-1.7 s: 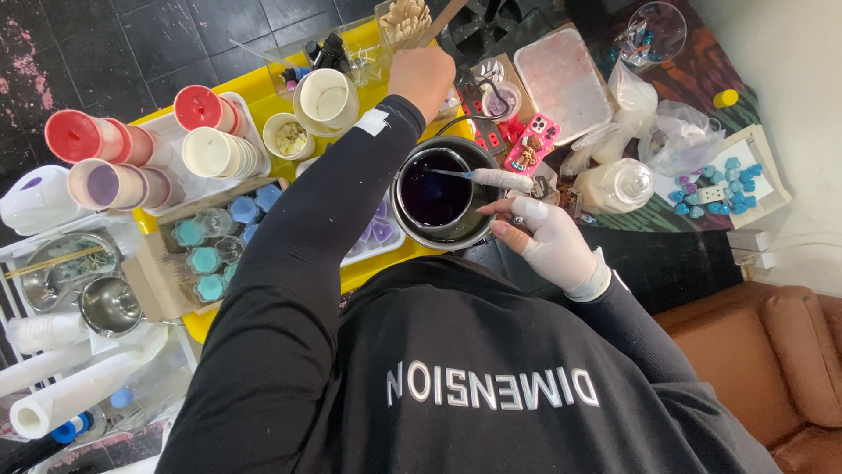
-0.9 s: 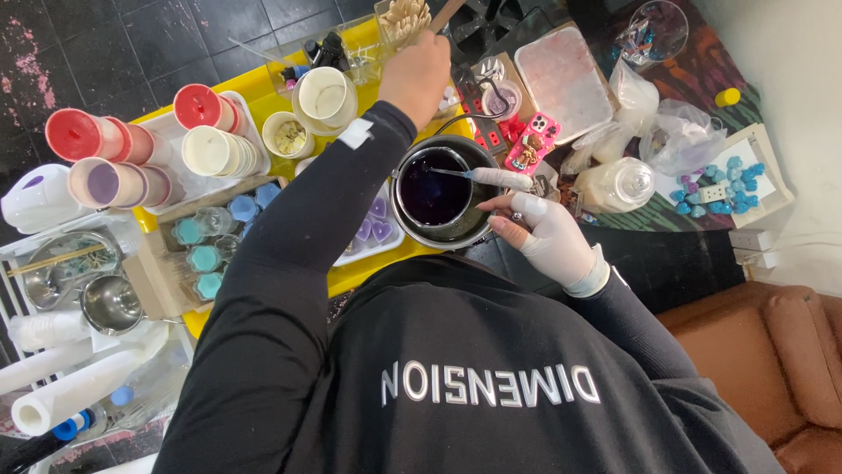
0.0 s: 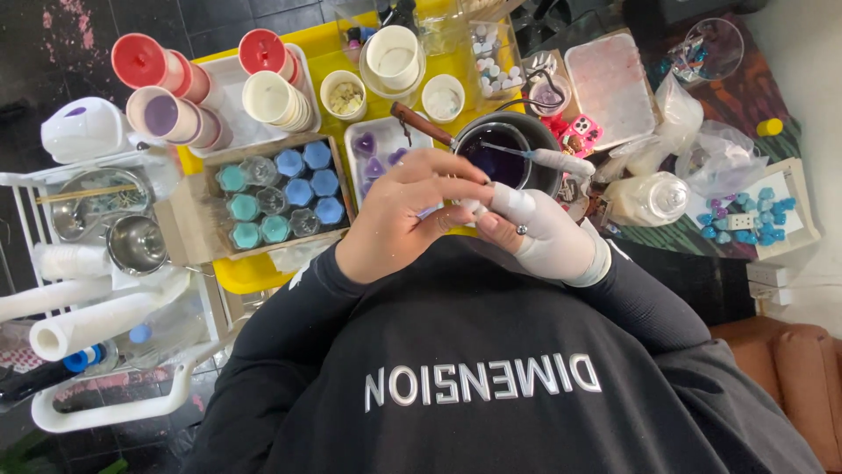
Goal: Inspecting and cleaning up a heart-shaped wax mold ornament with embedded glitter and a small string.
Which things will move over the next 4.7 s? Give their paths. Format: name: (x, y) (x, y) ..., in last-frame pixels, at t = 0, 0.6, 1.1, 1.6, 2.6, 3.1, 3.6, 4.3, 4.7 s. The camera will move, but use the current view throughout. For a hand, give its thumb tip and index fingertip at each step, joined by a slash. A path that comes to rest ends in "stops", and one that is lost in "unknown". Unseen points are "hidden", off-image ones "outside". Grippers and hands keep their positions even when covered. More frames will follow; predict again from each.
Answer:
purple heart-shaped wax candle: hidden hidden hidden (389, 199) (389, 199) (389, 199) (390, 199) (375, 243) (395, 244)
small white glue tube: (471, 207) (458, 231) (452, 225) (469, 223) (469, 219) (478, 228) (483, 228) (449, 224) (452, 235)
thin metal stirring rod with ball end: (521, 229) (518, 249) (497, 253) (508, 237) (510, 227) (519, 239) (526, 241) (503, 246) (510, 264)
left hand: (473, 214)/(484, 192) (462, 241)/(466, 219) (442, 228)/(449, 214) (346, 246)/(346, 232) (359, 243)/(349, 244) (398, 216)/(380, 191) (398, 210)/(380, 193) (401, 257)/(372, 217) (422, 268)/(407, 216)
right hand: (480, 223)/(456, 200) (468, 237)/(456, 240) (455, 237)/(445, 235) (470, 239)/(455, 236) (472, 232)/(458, 236) (478, 242)/(465, 242) (484, 243)/(471, 243) (453, 244)/(438, 208) (458, 250)/(451, 227)

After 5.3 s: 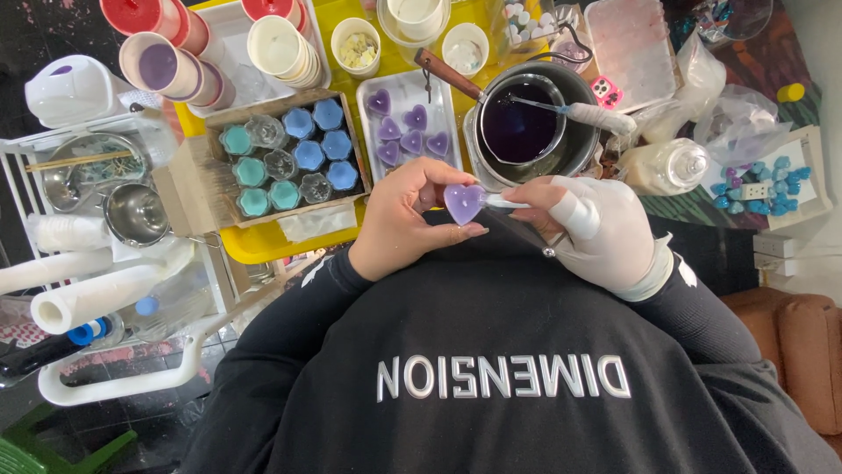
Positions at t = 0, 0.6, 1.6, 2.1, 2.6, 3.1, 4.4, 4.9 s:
small white glue tube: (508, 201) (501, 201) (500, 199) (494, 199) (492, 197) stops
left hand: (476, 230)/(467, 182) (476, 232)/(465, 182) (475, 229)/(466, 181) (474, 226)/(465, 177) (473, 226)/(464, 177) (467, 215)/(461, 172) stops
right hand: (525, 220)/(517, 193) (512, 220)/(504, 190) stops

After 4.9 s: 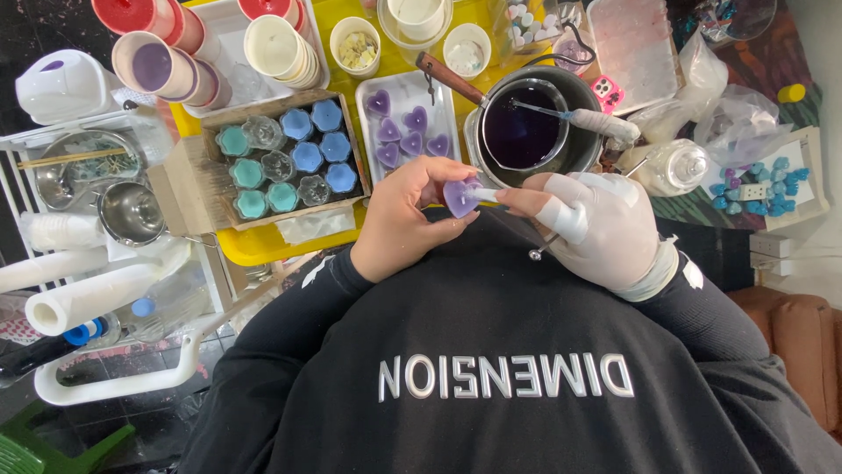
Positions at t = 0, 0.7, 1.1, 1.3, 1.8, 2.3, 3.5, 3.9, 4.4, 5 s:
purple heart-shaped wax candle: (460, 198) (459, 196) (459, 197) (459, 197) (460, 198) (459, 197) (361, 199) (366, 205) (375, 206) (419, 198)
small white glue tube: (491, 195) (491, 194) (489, 193) (489, 193) (490, 194) (493, 195) (437, 182) (427, 181) (424, 176) hidden
thin metal stirring rod with ball end: (550, 241) (550, 240) (550, 239) (550, 239) (551, 240) (551, 239) (428, 195) (419, 194) (423, 196) (554, 181)
left hand: (472, 218)/(466, 172) (469, 217)/(462, 172) (470, 218)/(463, 173) (471, 218)/(464, 173) (469, 218)/(464, 173) (470, 217)/(462, 174) (382, 213)/(355, 181) (384, 222)/(358, 189) (391, 224)/(371, 188) (423, 220)/(421, 166)
right hand: (519, 214)/(503, 190) (515, 215)/(501, 187) (519, 214)/(501, 190) (516, 214)/(501, 189) (518, 214)/(503, 190) (514, 210)/(502, 186) (433, 204)/(426, 190) (424, 198)/(426, 191) (424, 202)/(416, 176) (570, 202)/(540, 180)

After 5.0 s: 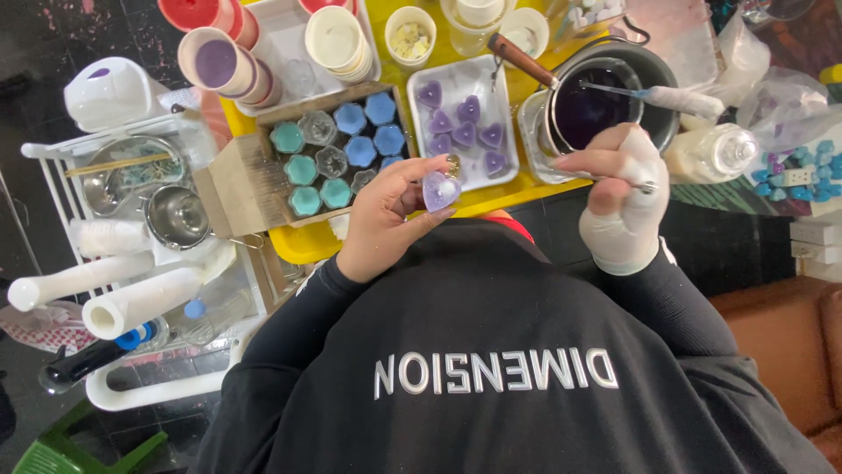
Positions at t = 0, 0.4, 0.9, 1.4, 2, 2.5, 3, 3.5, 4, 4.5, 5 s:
purple heart-shaped wax candle: (441, 191) (457, 200) (475, 172) (488, 160) (490, 161) (492, 162) (493, 165) (495, 165) (499, 169) stops
thin metal stirring rod with ball end: (579, 170) (585, 146) (571, 149) (557, 156) (557, 158) (561, 159) (549, 162) (553, 161) (542, 164) (549, 159) (549, 166)
left hand: (444, 214)/(443, 160) (457, 228)/(449, 181) (463, 182)/(481, 138) (477, 167)/(494, 125) (478, 169)/(497, 128) (479, 166)/(503, 130) (481, 165)/(506, 134) (482, 164)/(507, 133) (485, 165)/(511, 133) stops
right hand: (596, 189)/(564, 169) (642, 183)/(598, 172) (672, 172)/(619, 174) (626, 177)/(590, 187) (618, 182)/(590, 189) (617, 186)/(589, 192) (600, 186)/(581, 197) (601, 184)/(582, 193) (587, 192)/(574, 200) (594, 190)/(576, 193) (583, 190)/(569, 194)

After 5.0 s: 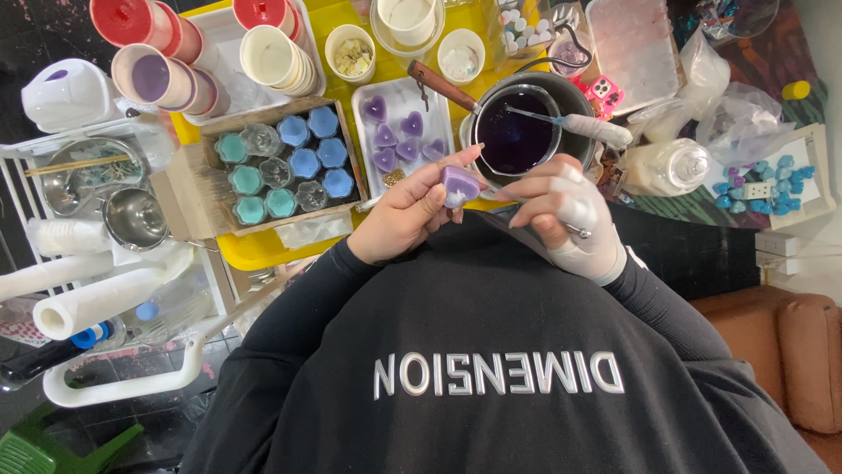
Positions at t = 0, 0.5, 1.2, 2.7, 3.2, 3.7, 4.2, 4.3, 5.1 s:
purple heart-shaped wax candle: (459, 186) (459, 185) (459, 188) (458, 190) (459, 189) (459, 191) (464, 194) (466, 202) (457, 176)
thin metal stirring rod with ball end: (500, 191) (502, 191) (498, 170) (494, 173) (485, 184) (497, 177) (521, 147) (531, 131) (504, 177)
left hand: (445, 186)/(473, 149) (444, 185)/(472, 151) (444, 180)/(482, 168) (444, 184)/(483, 176) (444, 182)/(484, 178) (442, 181)/(481, 180) (448, 191)/(479, 178) (459, 209)/(476, 182) (463, 184)/(454, 160)
right hand: (531, 217)/(521, 219) (533, 217)/(522, 218) (536, 213)/(526, 214) (528, 215)/(520, 219) (518, 218)/(510, 220) (527, 212)/(517, 216) (556, 194)/(542, 197) (573, 182)/(554, 187) (538, 203)/(523, 214)

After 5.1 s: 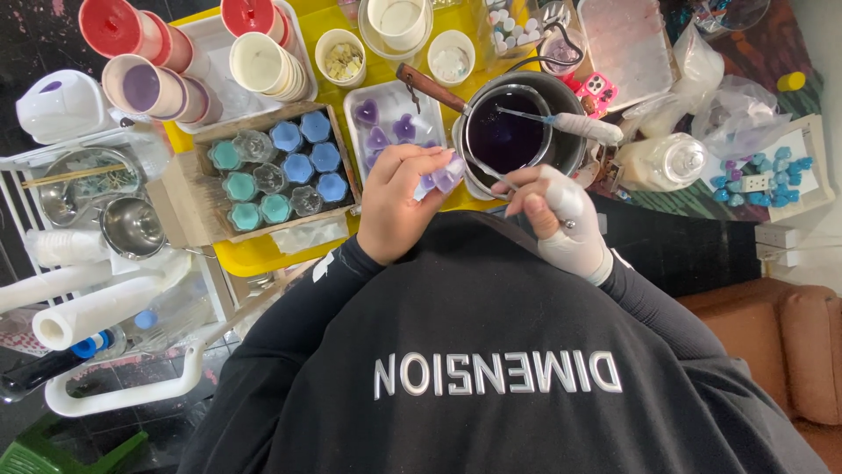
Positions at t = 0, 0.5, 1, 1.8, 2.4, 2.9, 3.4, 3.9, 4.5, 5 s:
thin metal stirring rod with ball end: (495, 174) (503, 167) (500, 165) (480, 165) (477, 173) (492, 162) (483, 174) (475, 178) (491, 158) (476, 178)
left hand: (454, 181)/(444, 158) (456, 188)/(445, 155) (468, 194)/(439, 160) (451, 177)/(434, 138) (456, 181)/(440, 143) (447, 180)/(440, 145) (451, 183)/(443, 148) (448, 194)/(448, 152) (438, 195)/(449, 149) (437, 195)/(443, 154)
right hand: (529, 199)/(515, 211) (525, 191)/(513, 202) (526, 195)/(512, 203) (510, 209)/(499, 215) (503, 207)/(494, 211) (514, 196)/(503, 203) (502, 201)/(493, 207) (499, 202)/(488, 212) (516, 184)/(502, 195) (496, 198)/(486, 208)

